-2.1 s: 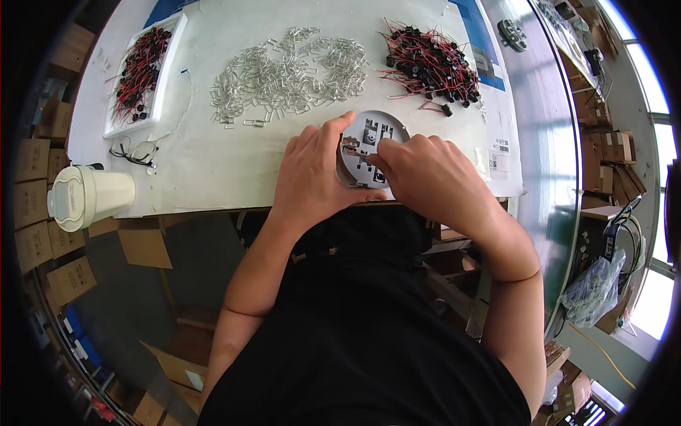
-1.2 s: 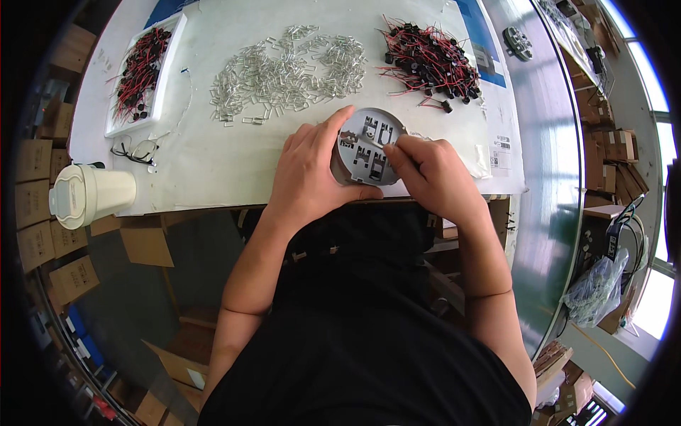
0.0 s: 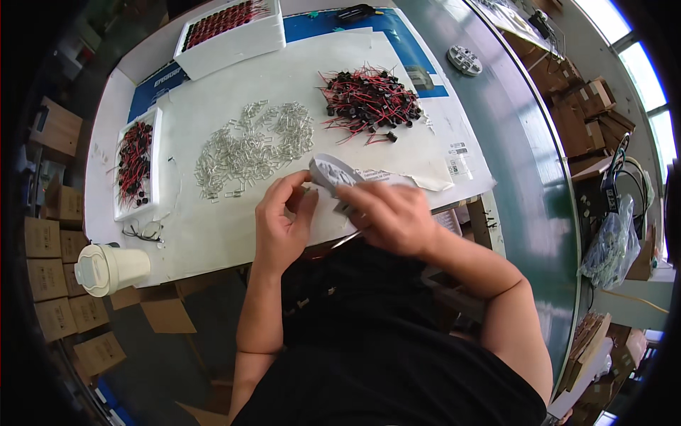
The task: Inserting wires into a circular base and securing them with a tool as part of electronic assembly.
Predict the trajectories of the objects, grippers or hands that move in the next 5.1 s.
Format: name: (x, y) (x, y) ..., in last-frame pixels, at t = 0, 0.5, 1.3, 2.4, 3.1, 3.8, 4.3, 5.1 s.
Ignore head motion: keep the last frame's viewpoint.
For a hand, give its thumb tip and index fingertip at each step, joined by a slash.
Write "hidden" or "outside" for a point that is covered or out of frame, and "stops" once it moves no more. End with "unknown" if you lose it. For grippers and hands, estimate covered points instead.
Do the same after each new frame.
round gray plastic base: (337, 179) (541, 144) (531, 212) stops
round gray plastic base: (464, 60) (464, 60) (311, 199) (302, 211) (306, 209) (308, 213) stops
thin metal hand tool: (347, 239) (565, 144) (354, 183) (346, 120) (320, 148) (316, 149) (318, 148) (336, 138)
small green plastic block: hidden (283, 200) (276, 174) (291, 179) (294, 176) (294, 176) (288, 182) (277, 191)
left hand: (312, 196)/(309, 181) (289, 201)/(286, 191) (327, 229)/(287, 169) (326, 232)/(301, 178) (328, 230)/(300, 178) (328, 230)/(301, 178) (326, 232)/(299, 177) (297, 204)/(280, 178)
right hand: (360, 203)/(350, 178) (549, 133)/(554, 139) (366, 178)/(357, 169) (331, 149)/(339, 145) (317, 177)/(334, 175) (318, 175)/(333, 173) (316, 175)/(335, 174) (329, 165)/(329, 166)

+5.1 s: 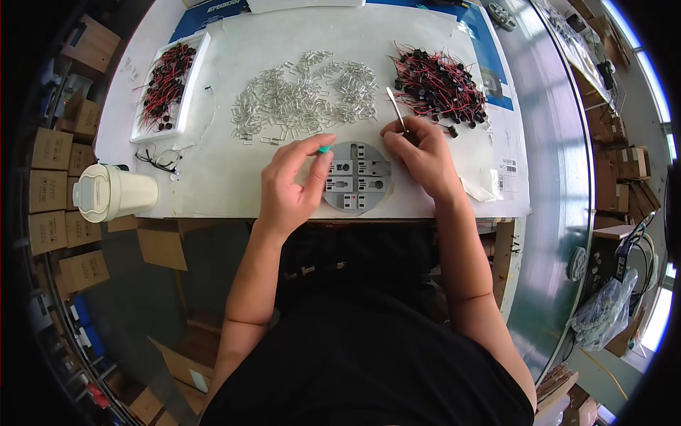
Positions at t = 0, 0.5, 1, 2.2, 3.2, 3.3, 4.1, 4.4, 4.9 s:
round gray plastic base: (354, 177) (354, 177) (354, 177) (354, 177) (363, 160) (364, 160) (358, 157) stops
thin metal hand tool: (398, 113) (392, 115) (414, 110) (416, 111) (460, 125) (457, 132) (406, 165) (408, 170) (426, 159)
small green plastic block: (323, 149) (339, 132) (371, 137) (360, 152) hidden hidden (362, 133) stops
small black buzzer with red and black wires: hidden hidden hidden hidden (469, 143) (455, 140) (378, 177) (377, 181) (392, 179)
left hand: (341, 168)/(331, 136) (334, 148)/(336, 138) (357, 127)/(363, 120) (364, 165)/(359, 142) (388, 194)/(370, 121) (389, 194)/(369, 122) (359, 190)/(355, 180) (358, 190)/(355, 184) (367, 188)/(362, 186)
right hand: (383, 138)/(382, 139) (382, 140)/(381, 139) (393, 131)/(391, 132) (397, 128)/(395, 127) (455, 141)/(460, 134) (449, 147)/(454, 140) (378, 185)/(381, 167) (377, 189)/(376, 173) (388, 189)/(385, 175)

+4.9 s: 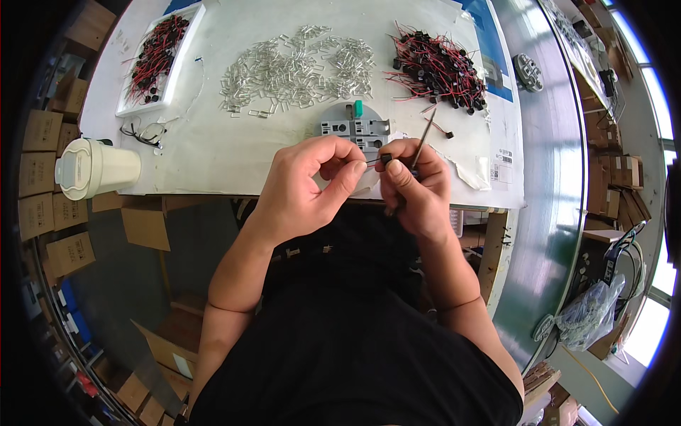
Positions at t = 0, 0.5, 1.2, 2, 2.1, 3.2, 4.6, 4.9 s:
thin metal hand tool: (422, 141) (424, 161) (420, 156) (401, 158) (399, 159) (369, 138) (431, 114) (422, 114)
small black buzzer with red and black wires: (385, 159) (377, 170) (378, 168) (361, 178) (359, 179) (379, 147) hidden hidden
left hand: (359, 167)/(354, 164) (358, 171)/(353, 168) (366, 172)/(359, 168) (354, 185)/(350, 180) (354, 185)/(349, 180) (358, 148)/(349, 125) (367, 175)/(354, 121) (365, 167)/(360, 102)
right hand: (380, 170)/(378, 155) (380, 177)/(378, 158) (383, 176)/(379, 157) (367, 187)/(364, 171) (366, 188)/(363, 171) (384, 152)/(385, 149) (398, 103)/(382, 133) (391, 98)/(378, 129)

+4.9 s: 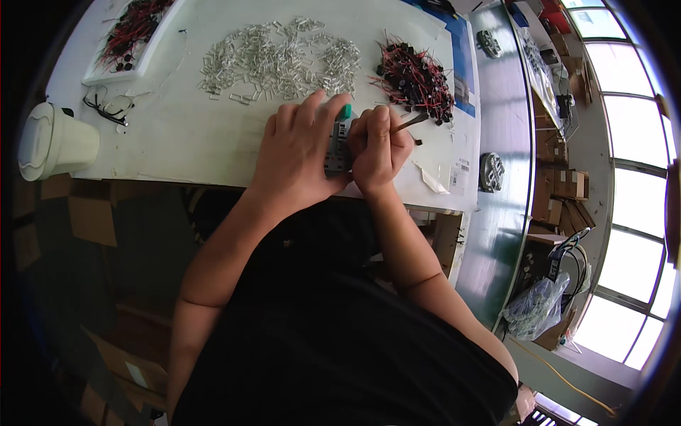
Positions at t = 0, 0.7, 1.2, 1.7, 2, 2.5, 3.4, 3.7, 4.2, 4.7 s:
round gray plastic base: (338, 138) (344, 137) (345, 145) (344, 143) (346, 143) (345, 145) (336, 134) (510, 161) (530, 210) (530, 210)
round gray plastic base: (491, 171) (491, 171) (491, 171) (491, 171) (491, 171) (491, 171) (491, 171) (491, 171) (491, 171) (395, 172)
thin metal hand tool: (406, 124) (377, 136) (335, 149) (333, 147) (324, 145) (327, 143) hidden hidden hidden (396, 197)
small green plastic block: (347, 111) hidden hidden hidden hidden hidden hidden hidden (292, 133) (309, 122)
left hand: (337, 167)/(346, 103) (327, 182)/(322, 93) (324, 187)/(322, 105) (324, 185)/(324, 105) (329, 186)/(327, 104) (336, 189)/(323, 104) (299, 139)/(306, 120) (291, 134)/(293, 119) (285, 138)/(288, 123) (311, 162)/(309, 109)
right hand: (383, 106)/(361, 132) (390, 141)/(392, 159) (349, 152)/(366, 162) (347, 152)/(364, 159) (343, 155)/(356, 160) (347, 151)/(357, 155) (328, 178)/(345, 146) (521, 162)/(517, 166) (466, 269)/(472, 269) (419, 194)/(419, 187)

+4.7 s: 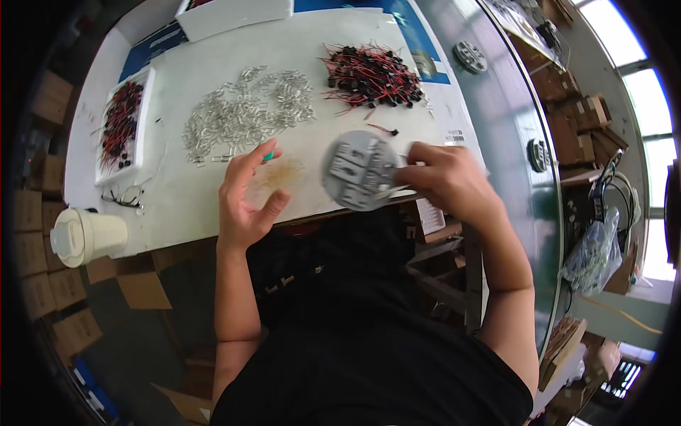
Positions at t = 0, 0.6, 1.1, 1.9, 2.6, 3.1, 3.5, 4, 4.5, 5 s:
round gray plastic base: (360, 170) (305, 173) (304, 172) (304, 173) (305, 174) (312, 170) stops
thin metal hand tool: (392, 192) (316, 105) (333, 82) (321, 116) (319, 122) (340, 106) (368, 99) (402, 120) (391, 138) (400, 151)
small green plastic block: (268, 157) (274, 149) (278, 144) (280, 145) (280, 144) (296, 147) (301, 145) (309, 143) stops
small black buzzer with red and black wires: (394, 132) (394, 132) (394, 132) (394, 132) (394, 132) (392, 134) (392, 136) (390, 138) (345, 169) (354, 160)
left hand: (295, 187)/(276, 143) (317, 206)/(290, 138) (322, 204)/(291, 141) (320, 200)/(291, 141) (321, 201)/(292, 139) (300, 156)/(292, 140) (315, 151)/(312, 136) (326, 152)/(314, 123) (332, 175)/(327, 168) (315, 169)/(310, 174)
right hand: (414, 181)/(409, 174) (320, 119)/(327, 113) (328, 107)/(328, 98) (322, 137)/(332, 135) (319, 140)/(331, 140) (337, 120)/(338, 136) (360, 116)/(359, 125) (390, 149)/(388, 133) (349, 169)/(349, 153) (349, 172)/(352, 157)

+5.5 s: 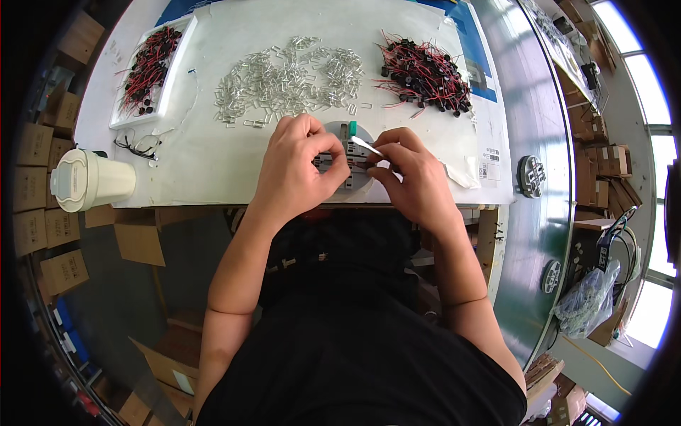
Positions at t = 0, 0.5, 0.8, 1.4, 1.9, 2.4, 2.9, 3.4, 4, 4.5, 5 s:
round gray plastic base: (346, 157) (346, 156) (347, 156) (345, 144) (327, 159) (347, 155) (347, 154) (346, 155) (350, 158) (533, 137) (564, 206)
round gray plastic base: (530, 176) (530, 176) (530, 176) (530, 176) (530, 176) (530, 176) (530, 176) (530, 176) (530, 176) (524, 253) (521, 273)
thin metal hand tool: (370, 148) (371, 158) (422, 136) (497, 142) (364, 149) (342, 161) (333, 160) (333, 158) (358, 156) hidden hidden
left hand: (340, 157)/(333, 155) (349, 159)/(344, 138) (351, 159)/(345, 126) (352, 175)/(358, 115) (335, 194)/(317, 121) (350, 198)/(330, 116) (352, 196)/(332, 114) (357, 198)/(331, 113) (330, 196)/(320, 125) (318, 143)/(322, 135) (313, 157)/(314, 148)
right hand: (376, 168)/(377, 155) (377, 158)/(380, 160) (399, 113)/(368, 133) (529, 128)/(453, 121) (371, 151)/(389, 158) (362, 165)/(383, 166) (352, 166)/(372, 169) (352, 164)/(371, 168) (356, 186)/(370, 169) (550, 148)/(551, 146) (531, 263)/(538, 266)

